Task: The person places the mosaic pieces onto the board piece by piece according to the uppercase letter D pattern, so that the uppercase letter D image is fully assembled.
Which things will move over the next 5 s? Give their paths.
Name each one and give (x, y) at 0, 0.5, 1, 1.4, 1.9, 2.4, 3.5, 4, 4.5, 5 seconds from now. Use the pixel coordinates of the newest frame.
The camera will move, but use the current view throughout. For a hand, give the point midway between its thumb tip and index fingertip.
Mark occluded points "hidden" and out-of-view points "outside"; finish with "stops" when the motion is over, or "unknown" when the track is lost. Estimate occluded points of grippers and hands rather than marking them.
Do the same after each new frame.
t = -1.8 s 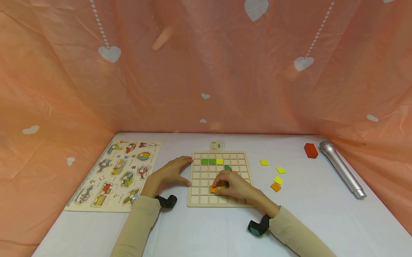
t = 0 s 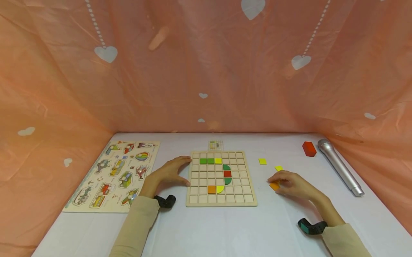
orange square tile: (274, 186) (262, 181) (225, 178) (207, 186) (203, 189) stops
yellow square tile: (263, 161) (263, 161) (263, 161) (263, 161) (263, 161) (263, 161) (262, 160) (262, 161) (242, 157) (210, 173)
right hand: (269, 187) (258, 183) (221, 179) (202, 187) (197, 191) (198, 192) (257, 158) (256, 161) (237, 157) (205, 173)

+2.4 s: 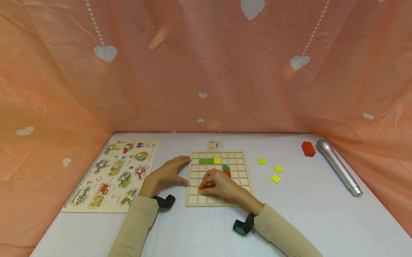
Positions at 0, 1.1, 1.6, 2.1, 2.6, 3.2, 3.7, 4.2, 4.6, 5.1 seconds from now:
yellow square tile: (262, 161) (261, 160) (262, 161) (241, 157) (210, 173) (202, 181) stops
right hand: (198, 192) (256, 158) (256, 161) (236, 157) (205, 173) (197, 182) (198, 181) (207, 173) (243, 159) (278, 162)

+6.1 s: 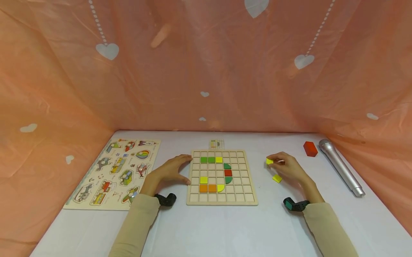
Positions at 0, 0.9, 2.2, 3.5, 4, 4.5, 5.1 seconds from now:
yellow square tile: (270, 161) (209, 165) (204, 173) stops
yellow square tile: (277, 178) (277, 178) (277, 178) (276, 175) (241, 161) (207, 162) (203, 166)
right hand: (266, 162) (207, 166) (209, 166) (273, 178) (238, 163) (206, 163) (200, 167)

